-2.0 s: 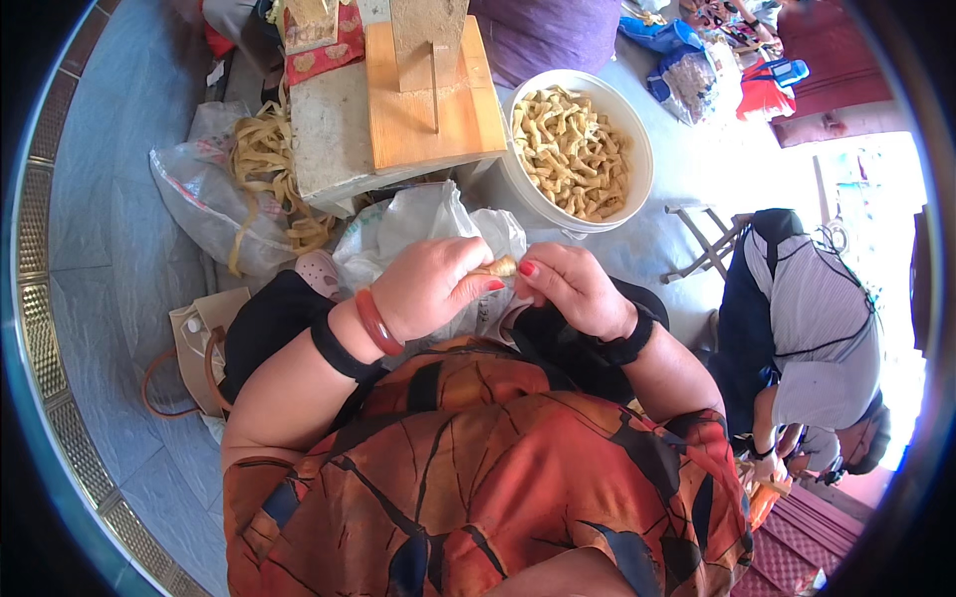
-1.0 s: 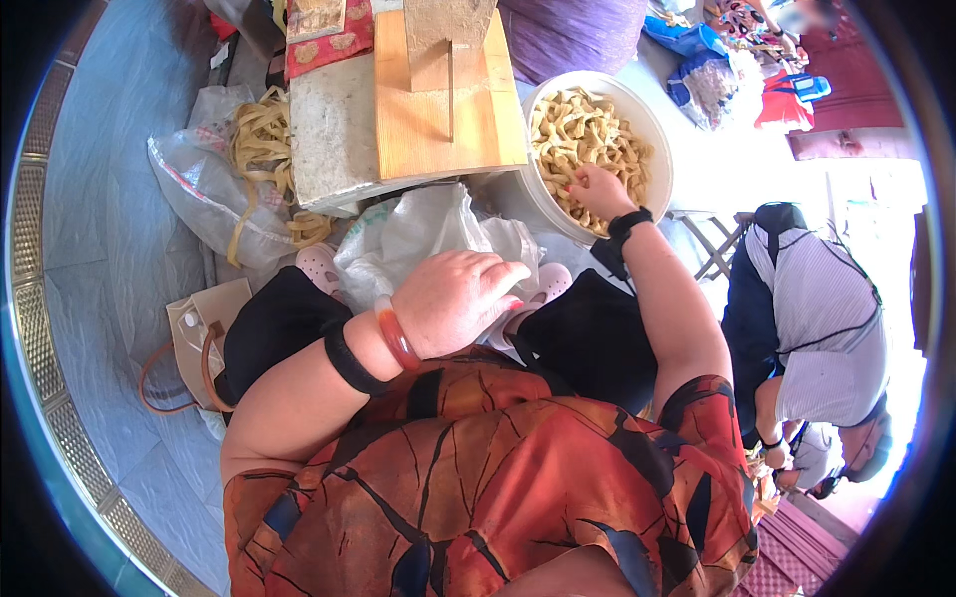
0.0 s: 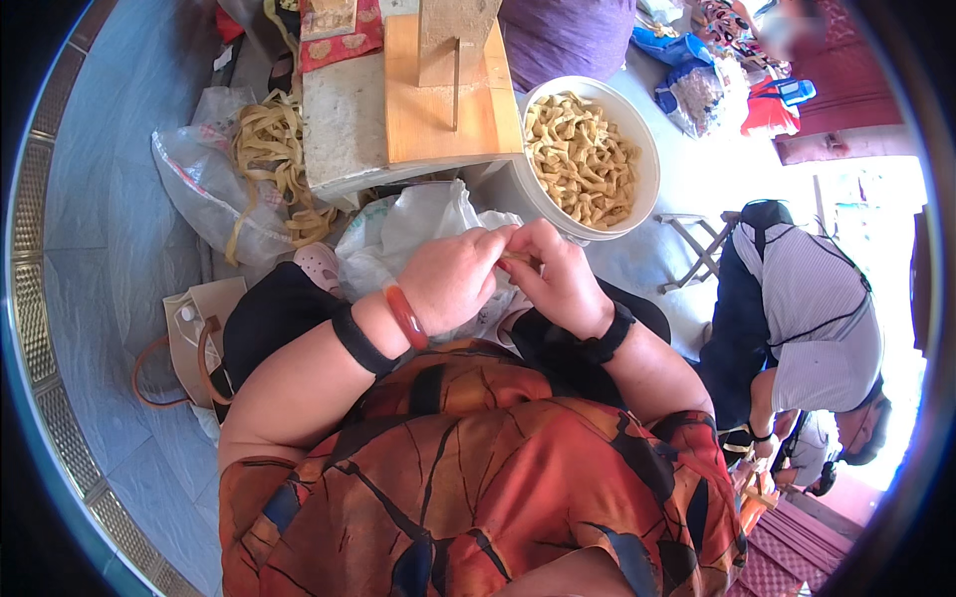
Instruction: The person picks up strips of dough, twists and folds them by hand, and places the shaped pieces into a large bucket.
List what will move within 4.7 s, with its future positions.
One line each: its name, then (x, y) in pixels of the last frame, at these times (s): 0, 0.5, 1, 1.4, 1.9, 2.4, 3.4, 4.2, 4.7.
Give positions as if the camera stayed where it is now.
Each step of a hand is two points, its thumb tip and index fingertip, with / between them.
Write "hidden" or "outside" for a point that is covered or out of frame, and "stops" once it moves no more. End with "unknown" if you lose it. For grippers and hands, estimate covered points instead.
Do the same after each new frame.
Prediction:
small knotted dough piece: (517, 258) (507, 252) (497, 246) (529, 341) hidden hidden hidden hidden hidden
long flat dough strip: hidden hidden hidden hidden hidden (331, 205) (219, 144) (352, 305) (416, 232)
left hand: (489, 269)/(504, 237) (481, 281)/(478, 266) (498, 255)/(493, 238) (530, 356)/(517, 337) (212, 235)/(218, 219) (332, 213)/(326, 192) (226, 149)/(219, 129) (522, 393)/(526, 380) (448, 331)/(456, 295)
right hand: (507, 267)/(508, 249) (490, 276)/(502, 279) (516, 250)/(515, 258) (539, 353)/(549, 378) (606, 201)/(618, 165) (479, 284)/(474, 277) (425, 268)/(424, 258) (494, 367)/(488, 316) (493, 254)/(497, 230)

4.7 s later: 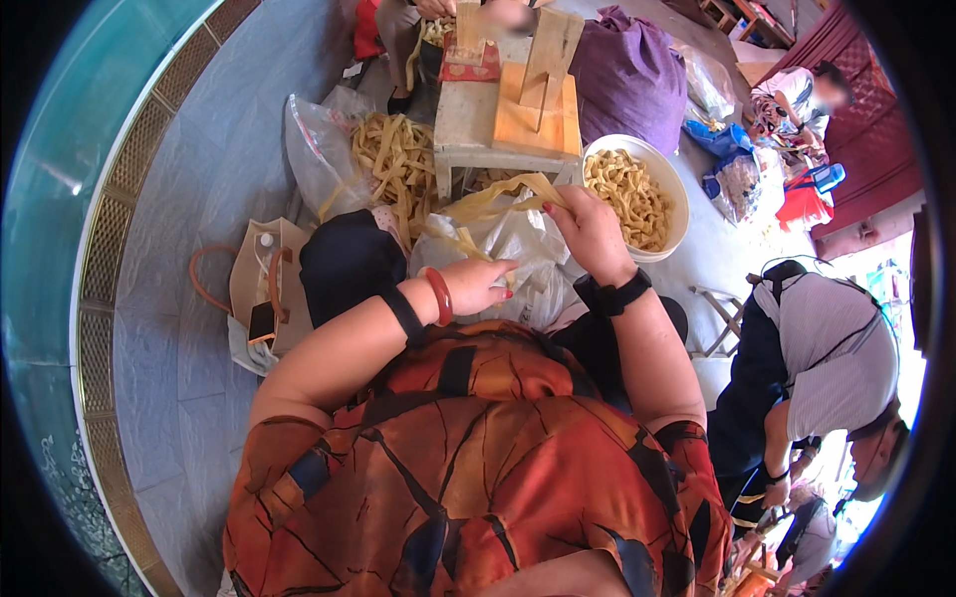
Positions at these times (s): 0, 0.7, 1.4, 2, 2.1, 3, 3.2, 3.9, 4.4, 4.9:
long flat dough strip: (500, 194) (532, 210) (541, 186) (537, 231) (539, 219) (528, 223) (521, 229) (518, 182) (486, 214) (499, 142)
left hand: (501, 290)/(514, 265) (532, 223)/(546, 202) (525, 193)/(521, 205) (534, 221)/(542, 225) (538, 207)/(544, 204) (536, 192)/(542, 187) (536, 178)/(540, 184) (528, 152)/(525, 161) (508, 120)/(498, 125) outside
right hand: (552, 211)/(557, 197) (568, 225)/(566, 207) (586, 181)/(586, 168) (547, 222)/(547, 205) (549, 194)/(548, 190) (548, 197)/(556, 192) (545, 200)/(548, 210) (549, 193)/(556, 186) (581, 141)/(581, 136) (472, 227)/(468, 231)

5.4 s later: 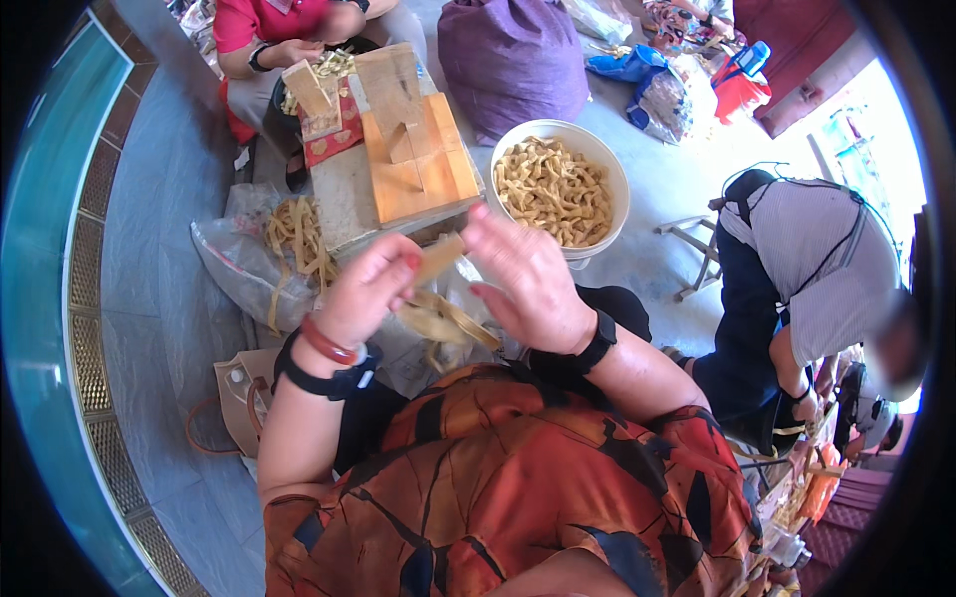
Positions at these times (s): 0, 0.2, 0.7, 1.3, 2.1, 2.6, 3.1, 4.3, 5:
long flat dough strip: (433, 266) (468, 319) (455, 300) (456, 262) (440, 262) (423, 260) (414, 292) (443, 252) (454, 257)
left hand: (412, 259)/(421, 258) (444, 284)/(451, 294) (439, 278)/(462, 254) (452, 258)/(453, 242) (430, 229)/(440, 235) (408, 223)/(408, 219) (400, 163)/(396, 169) (427, 254)/(446, 225) (457, 262)/(453, 245)
right hand: (482, 276)/(465, 227) (477, 307)/(453, 282) (463, 296)/(451, 280) (470, 268)/(460, 242) (458, 266)/(474, 287) (460, 266)/(469, 257) (452, 168)/(454, 163) (460, 296)/(443, 277) (471, 264)/(459, 242)

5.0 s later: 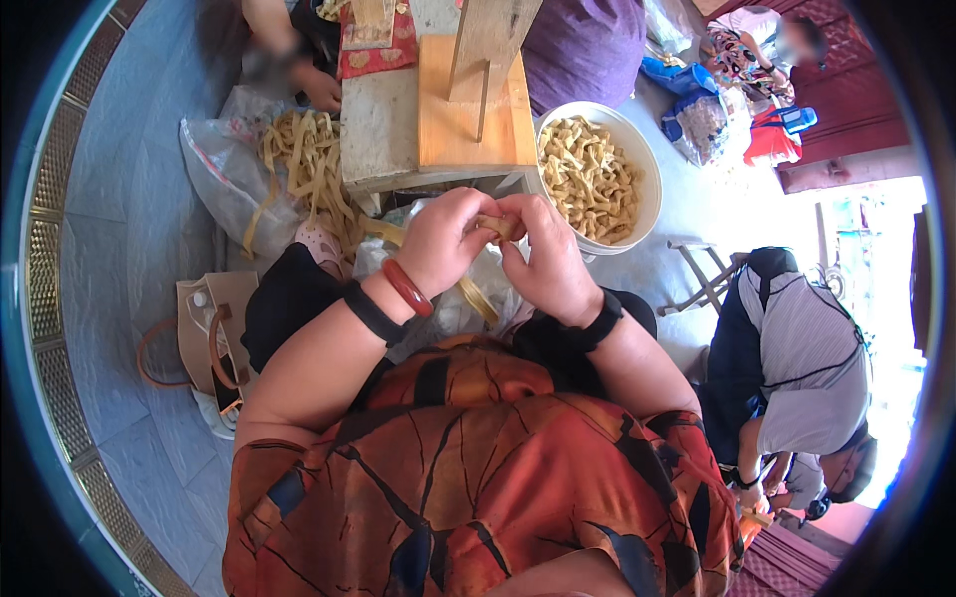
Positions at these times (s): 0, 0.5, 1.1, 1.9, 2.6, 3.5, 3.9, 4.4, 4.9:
long flat dough strip: (493, 227) (501, 214) (481, 232) (436, 250) (498, 225) (500, 212) (469, 198) (466, 196) (436, 238)
left hand: (493, 231)/(494, 213) (494, 219)/(499, 211) (487, 186)/(485, 183) (462, 164)/(450, 170) (488, 218)/(513, 197) (493, 210)/(497, 202) (453, 148)/(461, 161) (471, 156)/(471, 162) (454, 94)/(442, 107)
right hand: (509, 239)/(506, 213) (513, 232)/(512, 225) (493, 247)/(500, 232) (570, 166)/(570, 133) (506, 266)/(494, 248) (509, 215)/(513, 197) (507, 219)/(502, 233) (497, 209)/(508, 203) (514, 110)/(515, 107)

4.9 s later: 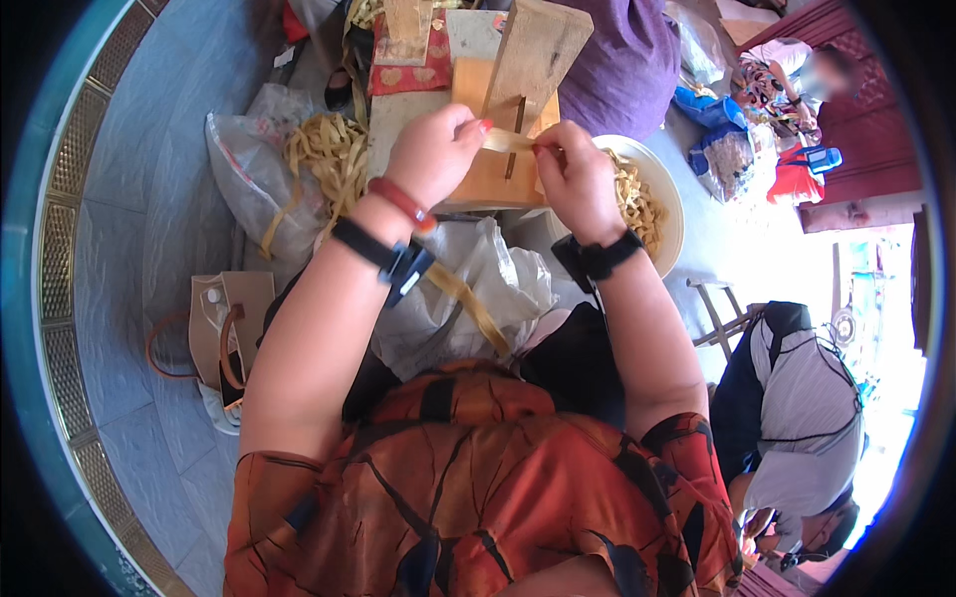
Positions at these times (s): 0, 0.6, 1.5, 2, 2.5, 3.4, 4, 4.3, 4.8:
long flat dough strip: (453, 285) (649, 150) (505, 307) (471, 289) (513, 291) (480, 340) (504, 305) (494, 288) (444, 311)
left hand: (482, 133)/(467, 145) (621, 315)/(629, 316) (499, 299)/(499, 307) (483, 266)/(506, 241) (521, 302)/(531, 272) (506, 276)/(515, 269) (502, 258)/(500, 256) (501, 255)/(498, 264) (468, 176)/(456, 179)
right hand: (543, 156)/(544, 153) (434, 323)/(419, 297) (554, 304)/(549, 281) (497, 320)/(491, 308) (532, 271)/(525, 270) (523, 295)/(526, 285) (525, 318)/(533, 304) (539, 292)/(548, 285) (571, 202)/(572, 195)

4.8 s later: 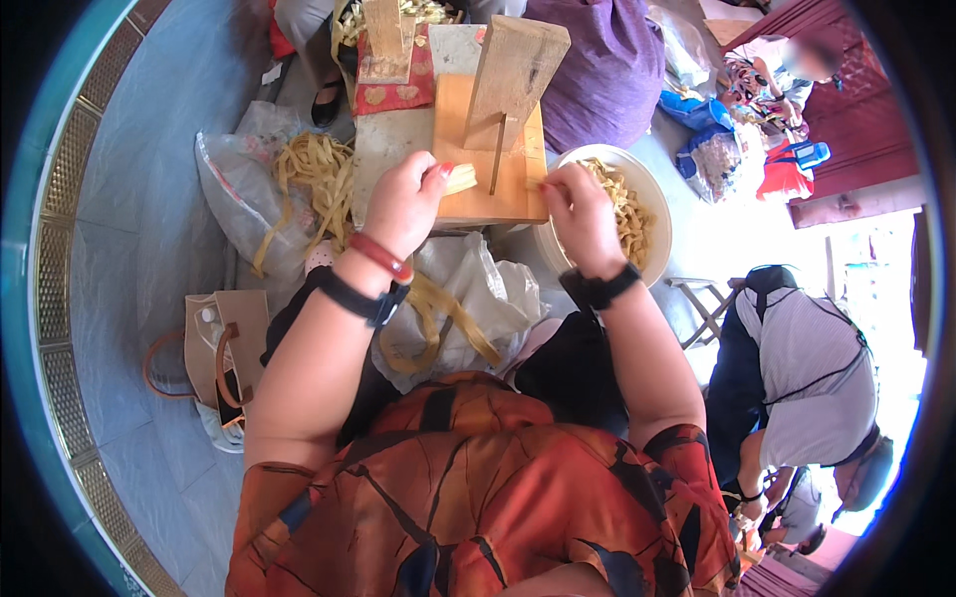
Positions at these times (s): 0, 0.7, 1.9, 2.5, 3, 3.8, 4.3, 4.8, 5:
long flat dough strip: (436, 296) (504, 304) (503, 244) (502, 318) (392, 282) (458, 332) (463, 327) (433, 286) (436, 287)
left hand: (455, 170)/(445, 173) (497, 313)/(507, 286) (475, 239)/(481, 266) (505, 313)/(518, 303) (515, 266)/(515, 255) (516, 242)/(522, 247) (501, 221)/(501, 222) (469, 176)/(464, 189) (456, 155)/(444, 161)
right hand: (551, 191)/(551, 184) (518, 309)/(526, 297) (560, 275)/(552, 252) (513, 293)/(513, 283) (534, 284)/(522, 261) (529, 267)/(540, 278) (507, 286)/(511, 273) (538, 198)/(535, 190) (527, 172)/(530, 166)

